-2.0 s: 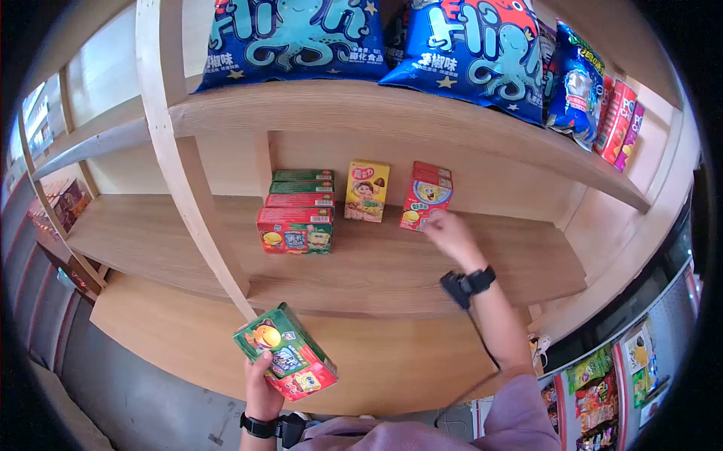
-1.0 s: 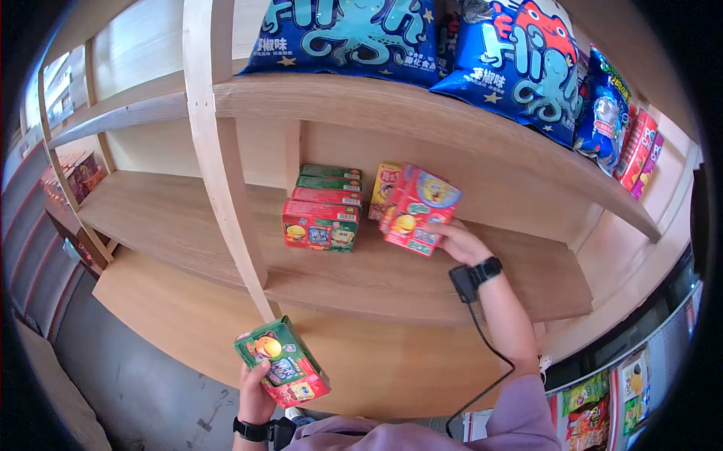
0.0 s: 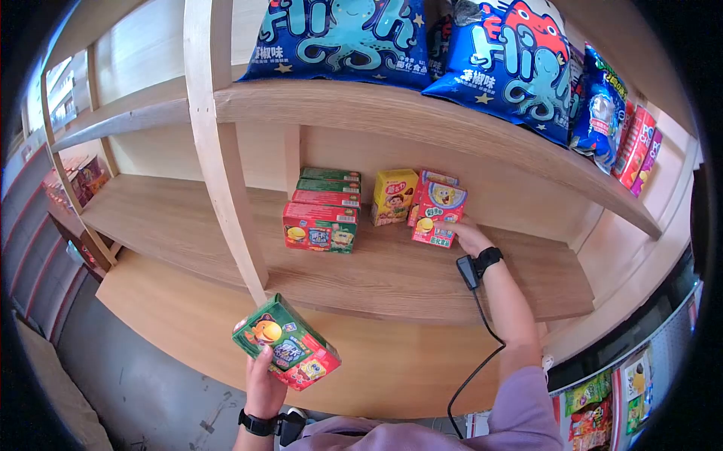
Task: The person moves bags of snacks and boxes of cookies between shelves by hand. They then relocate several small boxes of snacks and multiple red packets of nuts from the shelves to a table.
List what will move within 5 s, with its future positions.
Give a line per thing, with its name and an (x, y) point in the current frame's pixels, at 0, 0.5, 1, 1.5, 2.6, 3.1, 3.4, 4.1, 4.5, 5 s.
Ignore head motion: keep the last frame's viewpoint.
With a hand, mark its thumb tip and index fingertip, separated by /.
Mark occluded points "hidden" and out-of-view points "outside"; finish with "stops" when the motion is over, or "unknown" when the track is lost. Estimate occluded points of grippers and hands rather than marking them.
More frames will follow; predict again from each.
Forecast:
green and red cookie box: (286, 342) (296, 326) (295, 328) (293, 329) hidden (299, 328) (295, 323) (335, 265) (322, 254) (332, 276)
red SpongeBob snack boxes: (438, 214) (438, 219) (433, 219) (433, 219) (433, 219) (417, 211) (399, 206) stops
yellow snack box: (394, 196) (394, 196) (397, 192) (394, 155) (440, 182) (438, 198) stops
left hand: (267, 348)/(269, 329) (273, 331)/(280, 312) unknown
right hand: (437, 223)/(436, 210) (444, 209)/(460, 193) (414, 199)/(421, 155) (413, 160)/(414, 143) (440, 188)/(440, 169) (417, 206)/(410, 180) (409, 185)/(400, 166) (357, 275)/(364, 254) (342, 264)/(355, 235) (357, 300)/(360, 263)

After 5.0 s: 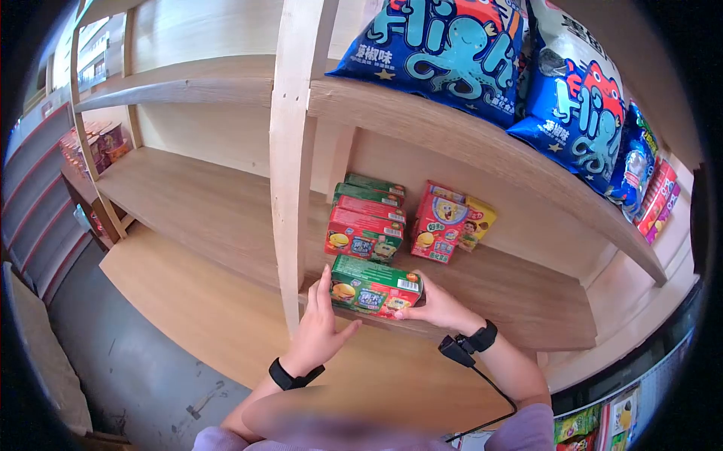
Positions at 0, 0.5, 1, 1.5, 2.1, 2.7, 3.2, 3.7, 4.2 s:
green and red cookie box: (376, 289) (367, 266) (369, 289) (330, 327) (348, 316) (368, 230) (369, 225) (383, 233) (390, 234)
pair of red and green cookie boxes: (366, 230) (366, 230) (366, 230) (358, 229) (437, 254) (461, 293) (437, 293) (456, 290) (459, 291)
left hand: (359, 321)/(325, 266) (354, 303)/(315, 250) (350, 307)/(318, 257) (313, 343)/(300, 314) (329, 332)/(317, 288) (344, 238)/(322, 191) (366, 225)/(327, 174) (377, 235)/(352, 174) (391, 254)/(418, 212)
right hand: (395, 314)/(400, 278) (390, 282)/(401, 250) (403, 307)/(402, 272) (364, 243)/(383, 195) (443, 280)/(465, 230) (475, 312)/(484, 265) (454, 314)/(454, 261) (472, 312)/(475, 262) (474, 314)/(479, 264)

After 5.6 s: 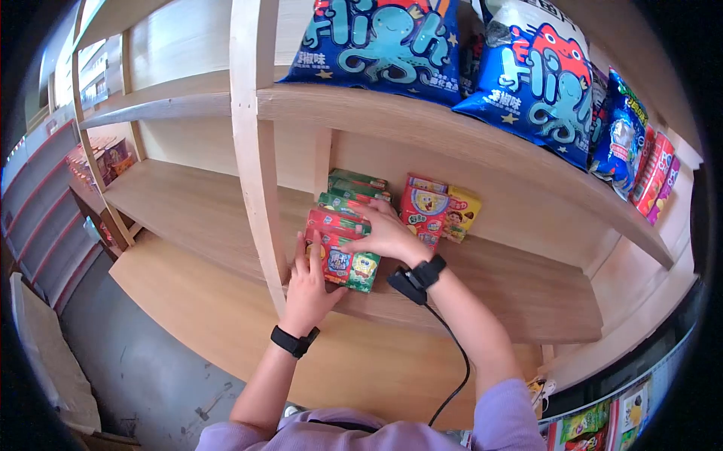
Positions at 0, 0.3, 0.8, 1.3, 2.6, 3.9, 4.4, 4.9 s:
left hand: (343, 292)/(312, 233) (346, 297)/(320, 237) (346, 290)/(337, 239) (353, 276)/(338, 224) (341, 259)/(307, 214) (339, 288)/(307, 235) (339, 294)/(329, 244) (349, 299)/(344, 249)
right hand: (344, 253)/(355, 211) (376, 217)/(384, 209) (373, 198)/(375, 193) (353, 199)/(367, 191) (361, 260)/(381, 219) (356, 266)/(387, 226) (357, 277)/(388, 236) (436, 212)/(446, 185)

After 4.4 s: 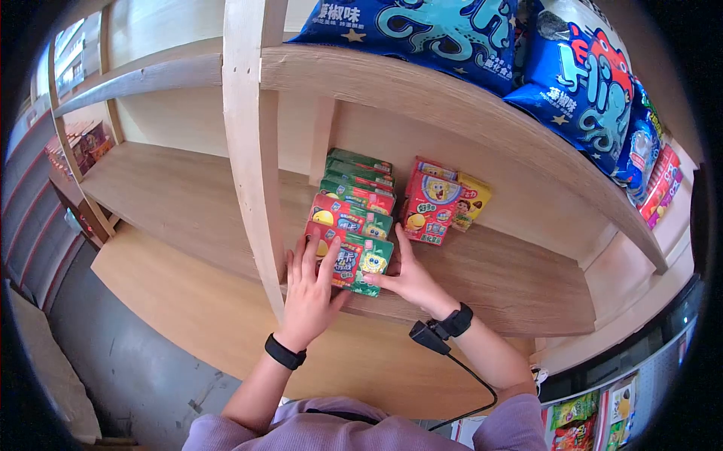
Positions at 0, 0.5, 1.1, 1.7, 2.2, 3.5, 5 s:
left hand: (346, 293)/(337, 241) (356, 298)/(353, 246) (351, 293)/(361, 247) (353, 301)/(348, 246) (352, 309)/(343, 250) (312, 334)/(299, 279) unknown
right hand: (366, 276)/(397, 227) (449, 203)/(460, 174) (429, 196)/(438, 176) (460, 186)/(475, 171) (470, 207)/(473, 193) (473, 242)/(502, 223) (69, 357)/(68, 353)

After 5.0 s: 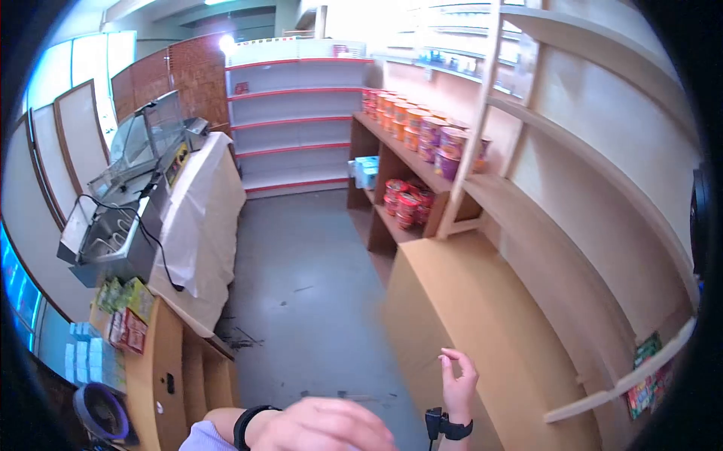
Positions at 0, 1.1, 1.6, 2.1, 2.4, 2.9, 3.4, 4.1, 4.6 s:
bunch of red nut packets: (241, 87) (241, 87) (241, 87) (241, 87) (241, 87) (241, 87) (241, 90) (242, 90) (252, 77)
left hand: outside (306, 95)/(312, 91) unknown
right hand: (447, 360)/(447, 355) (325, 151)/(323, 149) unknown

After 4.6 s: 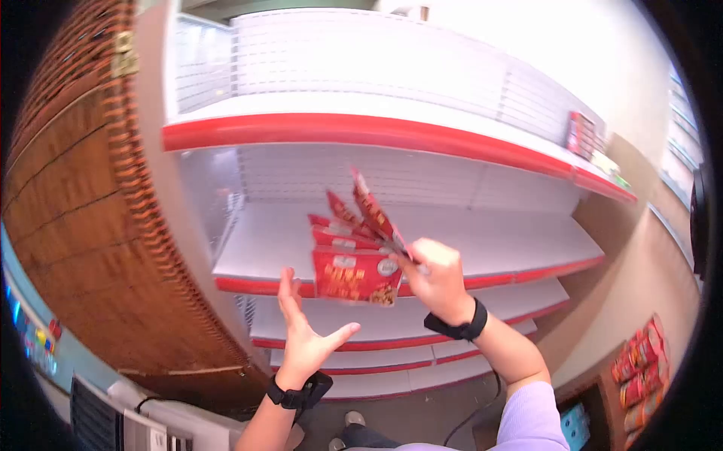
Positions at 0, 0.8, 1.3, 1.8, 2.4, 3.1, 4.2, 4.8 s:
bunch of red nut packets: (359, 254) outside hidden hidden hidden hidden hidden hidden
left hand: (354, 326)/(282, 270) outside/(558, 427) unknown
right hand: (398, 258)/(406, 258) outside unknown

